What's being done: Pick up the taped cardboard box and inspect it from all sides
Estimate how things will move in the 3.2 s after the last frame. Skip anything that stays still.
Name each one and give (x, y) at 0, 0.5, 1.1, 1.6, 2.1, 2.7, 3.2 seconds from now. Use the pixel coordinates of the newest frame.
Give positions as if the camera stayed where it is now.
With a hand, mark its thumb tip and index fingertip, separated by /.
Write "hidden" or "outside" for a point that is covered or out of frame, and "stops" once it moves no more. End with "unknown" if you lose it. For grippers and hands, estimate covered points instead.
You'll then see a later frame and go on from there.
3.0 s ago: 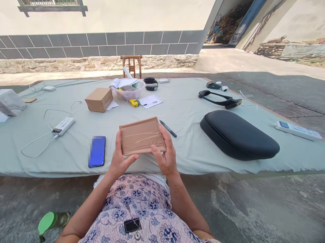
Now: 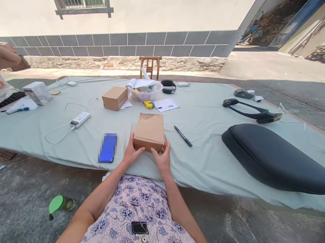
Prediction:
left hand: (143, 147)/(133, 132) (145, 138)/(135, 129) (138, 141)/(137, 135) (129, 138)/(122, 132) (144, 150)/(128, 131) (137, 144)/(132, 134) (141, 141)/(130, 130)
right hand: (152, 147)/(166, 138) (153, 140)/(159, 132) (160, 144)/(161, 137) (151, 150)/(150, 142) (146, 154)/(142, 146) (177, 142)/(184, 136) (170, 145)/(183, 138)

